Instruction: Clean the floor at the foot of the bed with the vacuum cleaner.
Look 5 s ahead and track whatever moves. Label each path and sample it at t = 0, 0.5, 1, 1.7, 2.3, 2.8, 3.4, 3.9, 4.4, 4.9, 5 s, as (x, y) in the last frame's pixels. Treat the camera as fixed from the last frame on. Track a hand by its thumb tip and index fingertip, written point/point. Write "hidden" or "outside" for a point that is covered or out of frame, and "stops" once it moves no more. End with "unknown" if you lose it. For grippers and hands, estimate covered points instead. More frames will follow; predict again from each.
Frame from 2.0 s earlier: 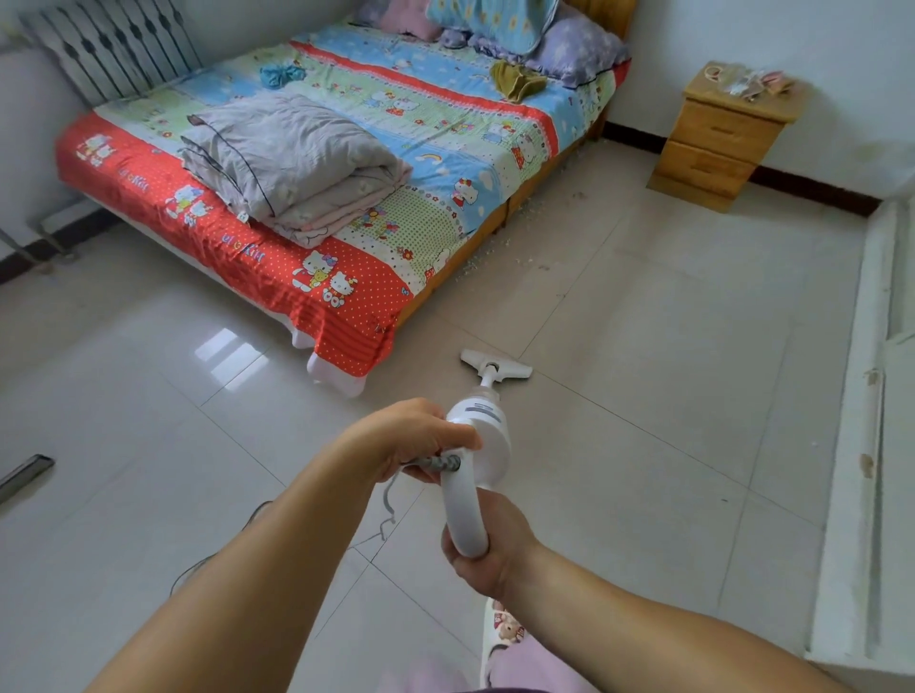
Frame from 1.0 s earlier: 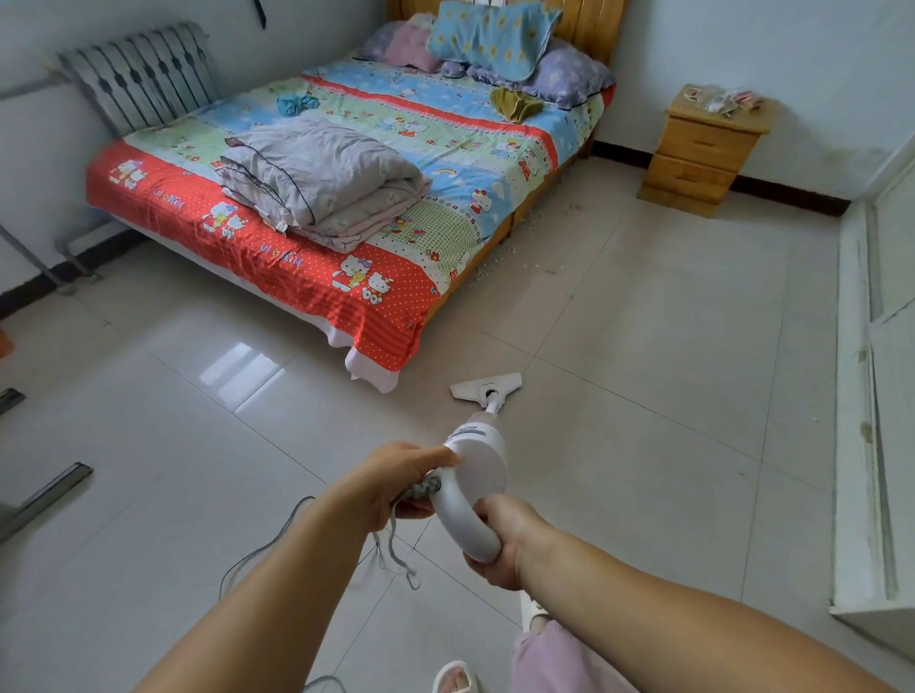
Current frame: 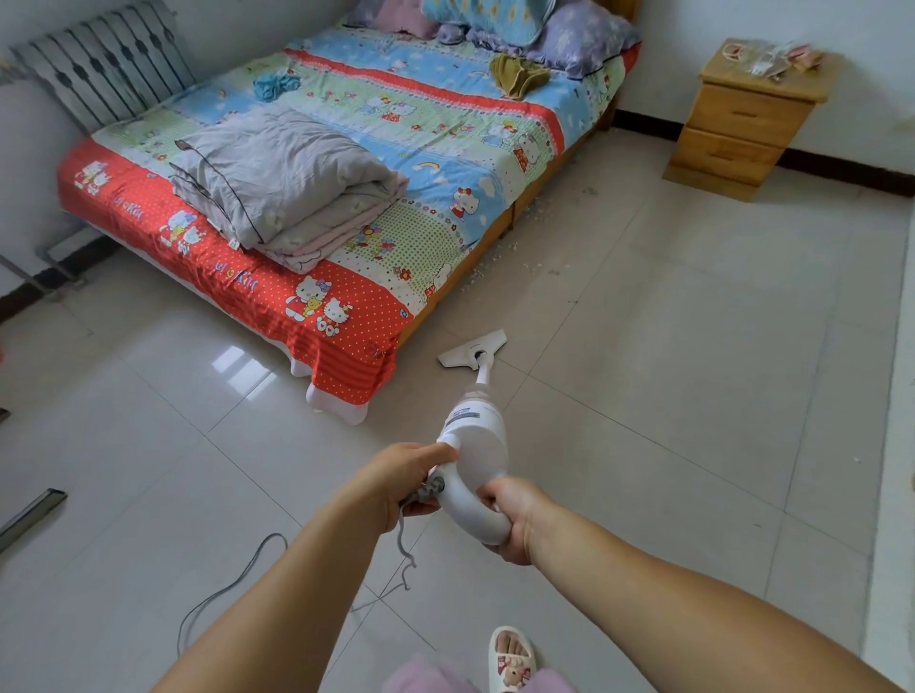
white corded stick vacuum cleaner: (475, 430) (488, 337) (484, 261) (522, 229) (554, 204) (571, 196) (578, 190) (576, 191) (570, 193) (575, 191) (579, 187)
left hand: (460, 452)/(455, 463) (476, 359)/(473, 369) (478, 277)/(473, 288) (522, 246)/(517, 260) (559, 215)/(555, 232) (576, 207)/(570, 223) (580, 202)/(577, 212) (576, 202)/(574, 210) (566, 205)/(563, 215) (574, 199)/(569, 211) (578, 195)/(574, 207)
right hand: (478, 502)/(471, 494) (499, 399)/(492, 392) (494, 319)/(488, 310) (537, 277)/(537, 268) (566, 241)/(572, 237) (583, 234)/(587, 230) (586, 231)/(589, 227) (581, 236)/(583, 233) (571, 245)/(575, 238) (579, 240)/(584, 231) (585, 235)/(590, 225)

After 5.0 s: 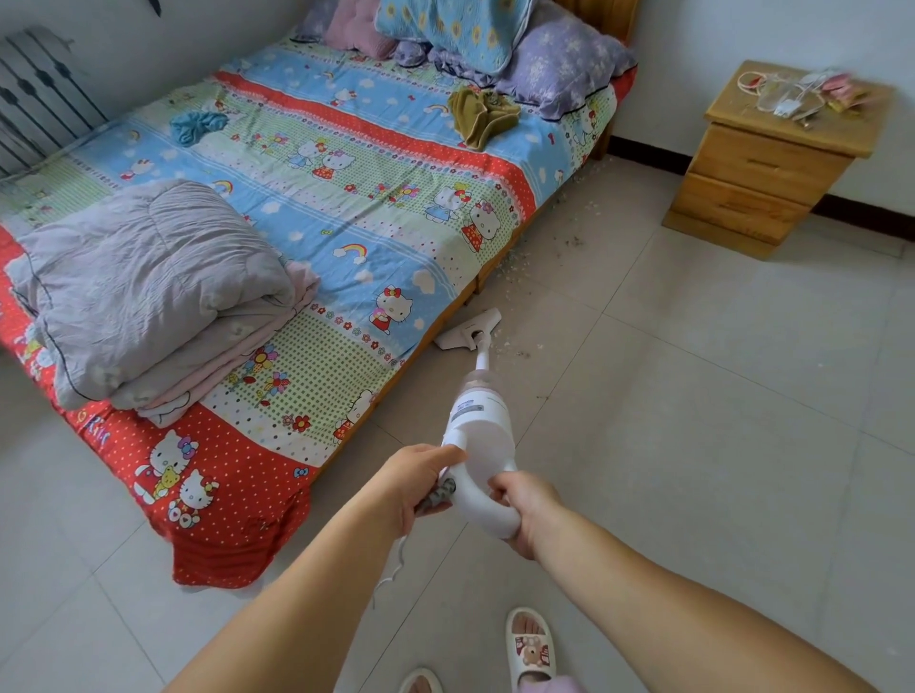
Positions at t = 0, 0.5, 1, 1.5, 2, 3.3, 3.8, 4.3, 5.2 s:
white corded stick vacuum cleaner: (479, 420) (496, 392) (472, 435) (418, 534) (374, 601) (462, 461) (437, 505) (386, 599) (342, 669)
left hand: (467, 456)/(465, 464) (485, 416)/(479, 427) (457, 449)/(450, 461) (396, 559)/(391, 563) (337, 631)/(344, 622) (438, 481)/(434, 487) (409, 524)/(406, 528) (342, 602)/(334, 606) (293, 661)/(297, 632)
right hand: (488, 492)/(490, 491) (506, 451)/(503, 447) (480, 507)/(470, 494) (418, 619)/(411, 605) outside/(351, 684) (455, 540)/(448, 528) (425, 585)/(420, 557) (359, 674)/(368, 622) outside/(295, 679)

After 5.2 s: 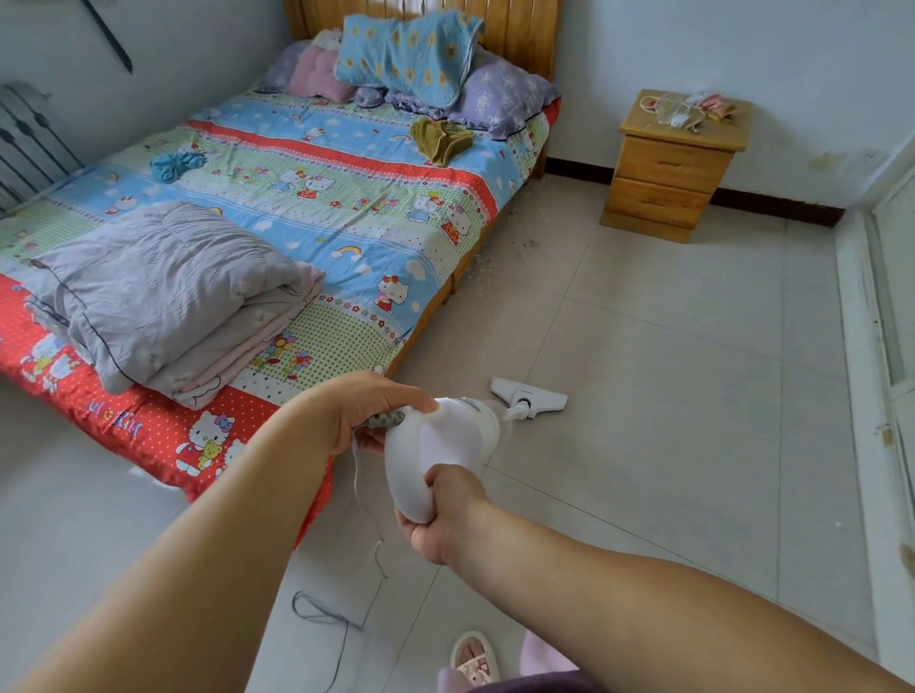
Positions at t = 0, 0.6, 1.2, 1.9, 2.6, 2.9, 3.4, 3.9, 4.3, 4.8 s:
white corded stick vacuum cleaner: (457, 434) (519, 381) (452, 413) (403, 460) (484, 400) (518, 379) (549, 334) (539, 289) (512, 246) (502, 226)
left hand: (432, 411)/(420, 420) (502, 377)/(493, 384) (416, 388)/(406, 396) (363, 432)/(360, 434) (449, 403)/(444, 414) (488, 394)/(486, 408) (532, 357)/(535, 364) (524, 305)/(526, 314) (501, 256)/(500, 275) (493, 237)/(491, 256)
right hand: (416, 486)/(416, 467) (498, 448)/(493, 430) (404, 464)/(408, 448) (340, 515)/(345, 501) (464, 470)/(453, 456) (516, 444)/(506, 434) (559, 391)/(549, 394) (551, 339)/(541, 337) (524, 292)/(517, 284) (515, 268)/(509, 257)

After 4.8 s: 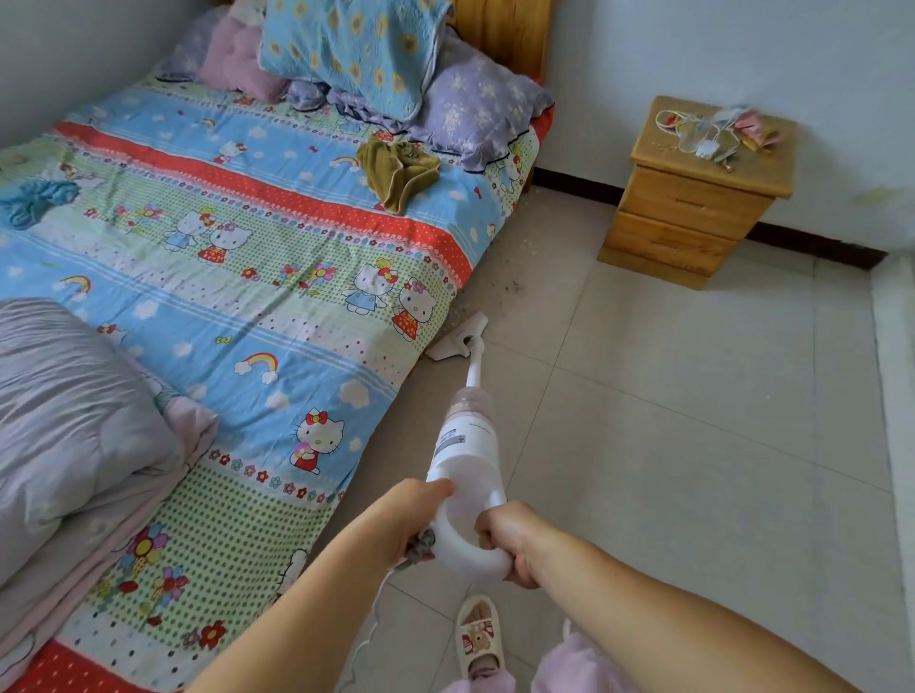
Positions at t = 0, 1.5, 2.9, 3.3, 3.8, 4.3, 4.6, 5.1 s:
white corded stick vacuum cleaner: (466, 447) (589, 357) (577, 333) (567, 308) (559, 278) (563, 271) (572, 272) (600, 304)
left hand: (449, 485)/(447, 508) (592, 390)/(586, 421) (571, 363)/(560, 387) (569, 335)/(560, 360) (556, 296)/(547, 316) (561, 289)/(553, 312) (572, 287)/(566, 308) (602, 314)/(593, 338)
right hand: (487, 533)/(477, 526) (631, 415)/(630, 410) (603, 398)/(587, 402) (595, 360)/(582, 358) (579, 323)/(567, 325) (584, 318)/(569, 321) (591, 320)/(576, 321) (614, 357)/(599, 349)

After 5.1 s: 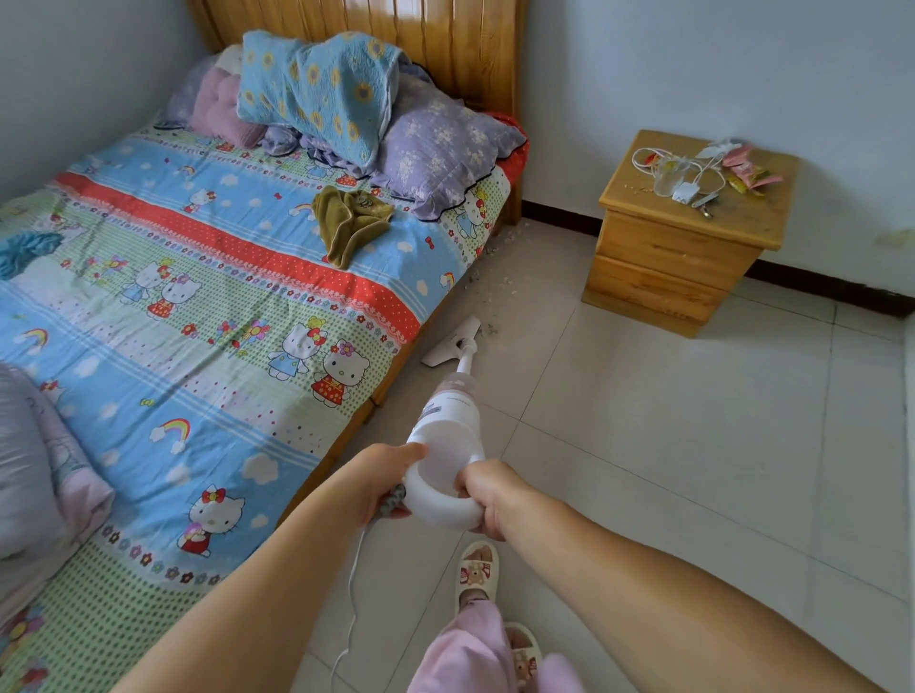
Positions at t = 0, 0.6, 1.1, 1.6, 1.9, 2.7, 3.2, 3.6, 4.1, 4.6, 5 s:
white corded stick vacuum cleaner: (448, 424) (440, 473) (409, 480) (443, 469) (434, 473) (386, 510) (417, 470) (422, 433) (426, 384) (425, 348) (445, 329)
left hand: (430, 447)/(424, 471) (413, 489)/(401, 508) (374, 484)/(355, 514) (420, 483)/(396, 499) (402, 483)/(372, 505) (336, 496)/(309, 531) (378, 483)/(357, 510) (389, 446)/(369, 475) (395, 406)/(380, 428) (400, 363)/(393, 386) (417, 350)/(415, 366)
right hand: (463, 486)/(454, 471) (439, 541)/(432, 527) (386, 564)/(385, 534) (420, 582)/(428, 569) (396, 590)/(395, 563) (321, 616)/(319, 597) (392, 576)/(389, 552) (406, 525)/(397, 513) (420, 465)/(412, 453) (427, 412)/(414, 402) (454, 384)/(447, 383)

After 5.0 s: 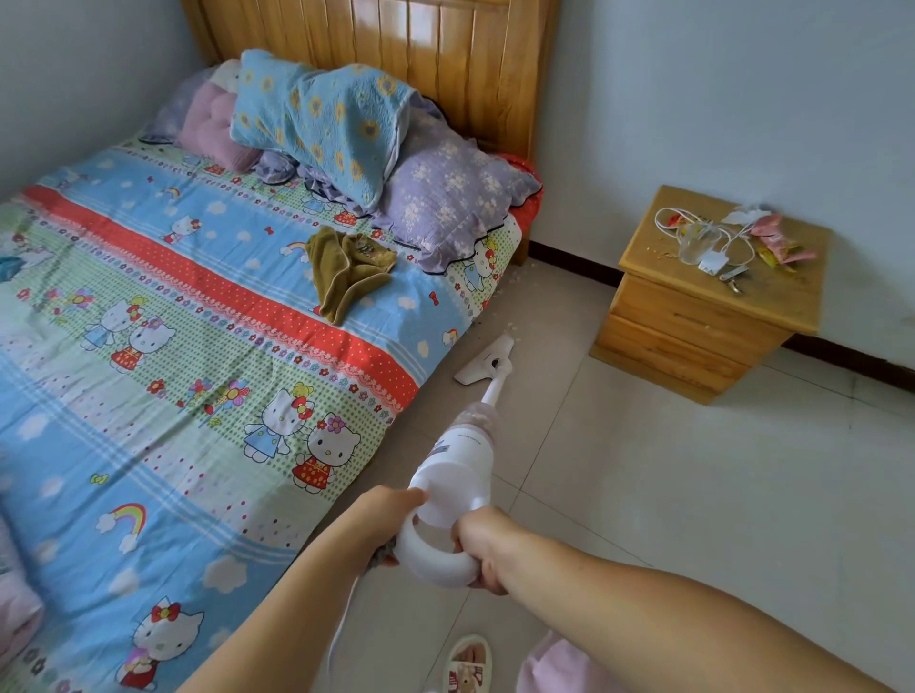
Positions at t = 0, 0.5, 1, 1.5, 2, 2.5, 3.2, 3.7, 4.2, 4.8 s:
white corded stick vacuum cleaner: (457, 462) (516, 408) (547, 386) (538, 355) (528, 350) (525, 341) (521, 316) (542, 304) (535, 298) (551, 317)
left hand: (423, 498)/(420, 522) (494, 435)/(496, 459) (539, 408)/(536, 433) (525, 379)/(519, 399) (509, 372)/(501, 395) (508, 356)/(500, 380) (502, 330)/(493, 353) (528, 329)/(519, 351) (522, 317)/(512, 337) (540, 331)/(530, 354)
right hand: (465, 535)/(455, 521) (532, 469)/(516, 462) (568, 439)/(548, 434) (558, 407)/(539, 402) (540, 412)/(527, 406) (531, 399)/(516, 398) (527, 372)/(520, 363) (555, 354)/(554, 346) (543, 343)/(537, 343) (564, 367)/(552, 366)

